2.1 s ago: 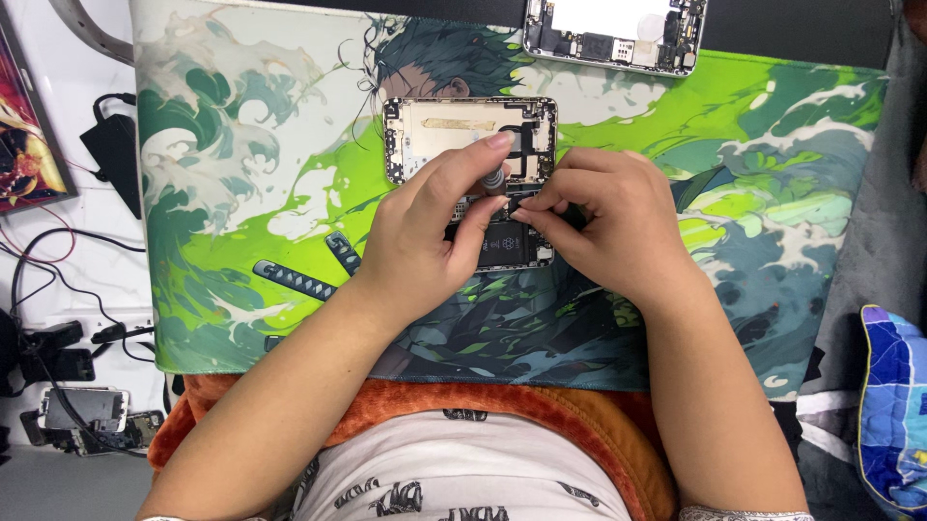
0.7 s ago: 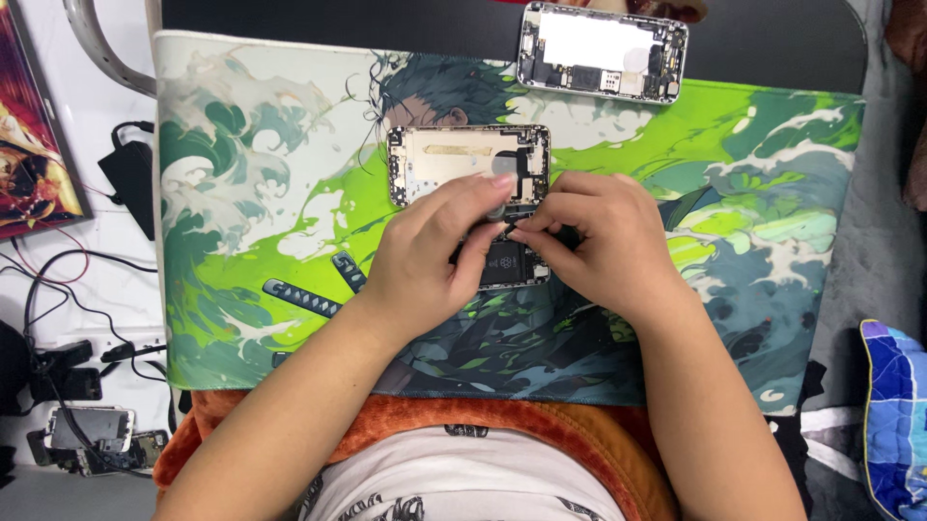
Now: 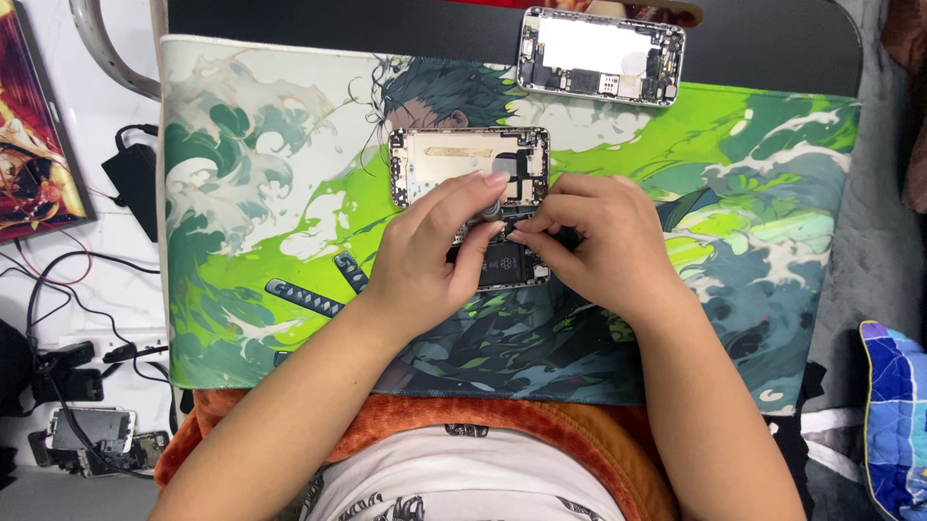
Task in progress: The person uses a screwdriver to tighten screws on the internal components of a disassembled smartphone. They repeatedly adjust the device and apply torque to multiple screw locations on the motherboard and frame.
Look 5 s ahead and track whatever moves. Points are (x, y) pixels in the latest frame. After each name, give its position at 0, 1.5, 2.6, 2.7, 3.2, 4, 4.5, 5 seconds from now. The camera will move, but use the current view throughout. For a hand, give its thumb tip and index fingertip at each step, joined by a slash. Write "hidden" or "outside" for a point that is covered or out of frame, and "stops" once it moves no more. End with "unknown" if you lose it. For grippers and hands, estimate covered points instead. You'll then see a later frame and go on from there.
left hand: (496, 223)/(494, 182) (473, 252)/(510, 191) (495, 230)/(508, 191) (493, 237)/(520, 202) (498, 232)/(517, 199) (496, 226)/(495, 181) (497, 226)/(501, 188) (496, 225)/(496, 188)

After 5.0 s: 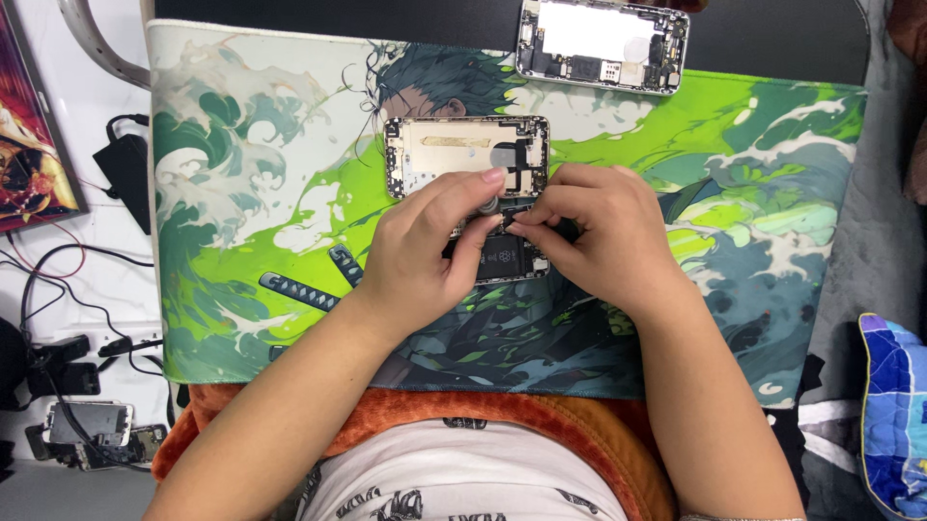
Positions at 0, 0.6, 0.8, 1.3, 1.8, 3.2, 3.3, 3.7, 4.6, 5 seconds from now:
gray precision screwdriver: (490, 203) (491, 205) (492, 204) hidden hidden (478, 193) (456, 173) (450, 162) (470, 166) (471, 167)
left hand: (495, 215)/(496, 177) (497, 216)/(499, 177) (497, 216)/(500, 177) (498, 218)/(509, 181) (498, 219)/(509, 183) (488, 212)/(471, 156) (477, 200)/(439, 129) (470, 192)/(420, 118) (484, 197)/(453, 125) (484, 199)/(455, 125)
right hand: (518, 230)/(540, 225) (518, 230)/(540, 225) (519, 230)/(539, 225) (517, 229)/(540, 225) (518, 230)/(538, 225) (519, 232)/(540, 227) (519, 229)/(540, 225) (532, 213)/(532, 205) (525, 227)/(535, 219) (524, 227)/(538, 220)

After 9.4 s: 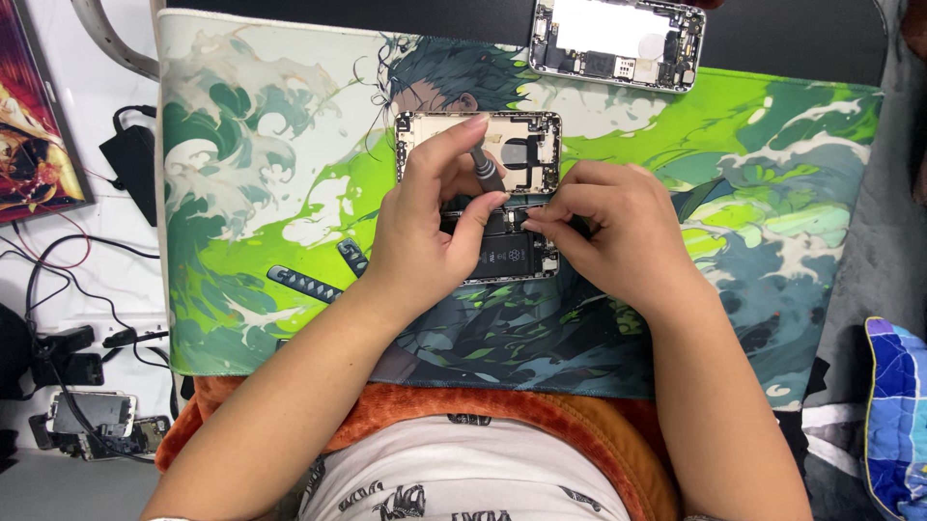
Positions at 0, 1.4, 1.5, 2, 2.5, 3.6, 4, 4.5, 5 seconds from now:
gray precision screwdriver: (485, 169) (485, 174) (484, 174) (482, 172) (485, 173) (488, 171) (483, 173) (486, 173) (502, 198)
left hand: (499, 196)/(474, 132) (498, 201)/(479, 133) (497, 200)/(476, 135) (496, 198)/(471, 138) (497, 199)/(477, 135) (498, 200)/(477, 133) (498, 200)/(472, 138) (498, 202)/(475, 139) (509, 216)/(505, 172)

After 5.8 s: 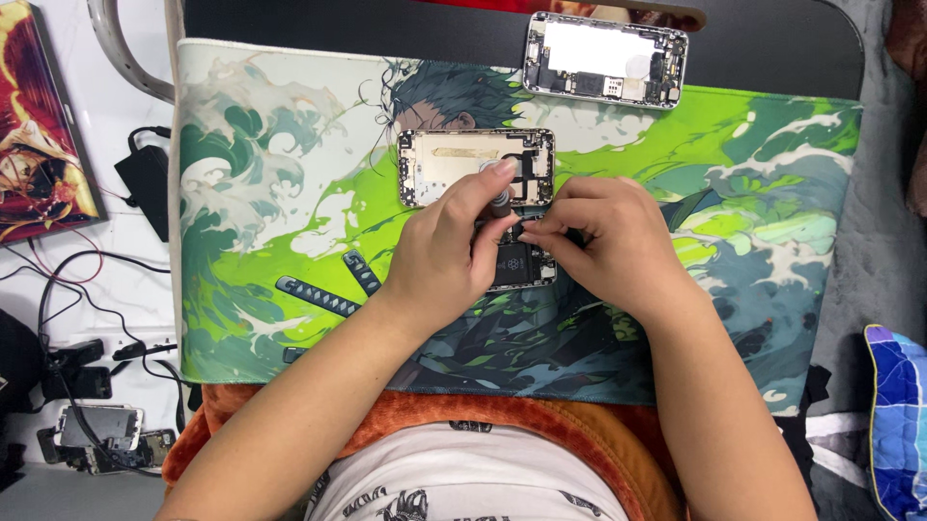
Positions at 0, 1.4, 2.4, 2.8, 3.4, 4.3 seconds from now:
gray precision screwdriver: (500, 203) (516, 230) hidden hidden hidden hidden
left hand: (512, 217)/(502, 171) (486, 271)/(536, 230) (498, 245)/(533, 214) (501, 239)/(530, 208) (502, 237)/(527, 204) (509, 228)/(517, 195)

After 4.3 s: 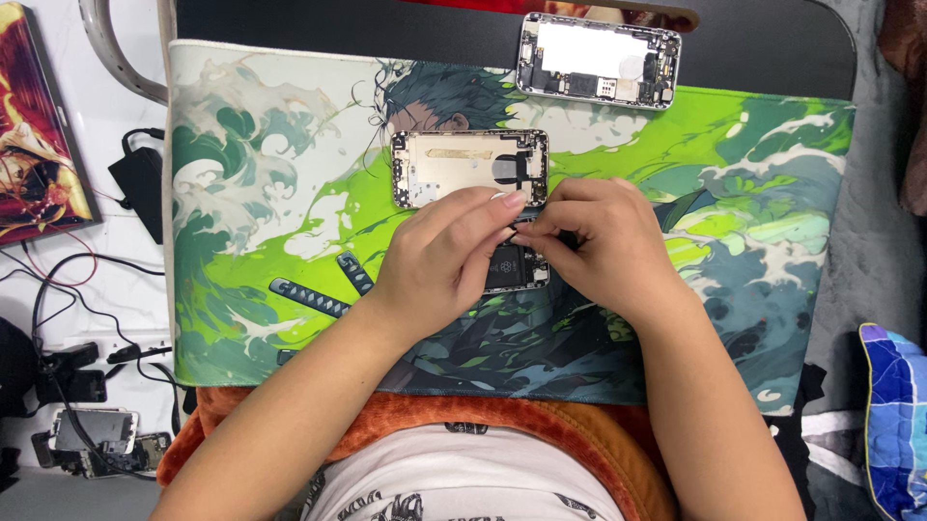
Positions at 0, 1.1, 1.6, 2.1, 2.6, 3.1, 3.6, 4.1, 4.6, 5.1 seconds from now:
left hand: (505, 229)/(513, 197) (503, 225)/(503, 194) (503, 227)/(502, 193) (503, 225)/(502, 190) (501, 224)/(500, 189) (502, 224)/(501, 187) (502, 225)/(501, 189) (500, 225)/(499, 188) stops

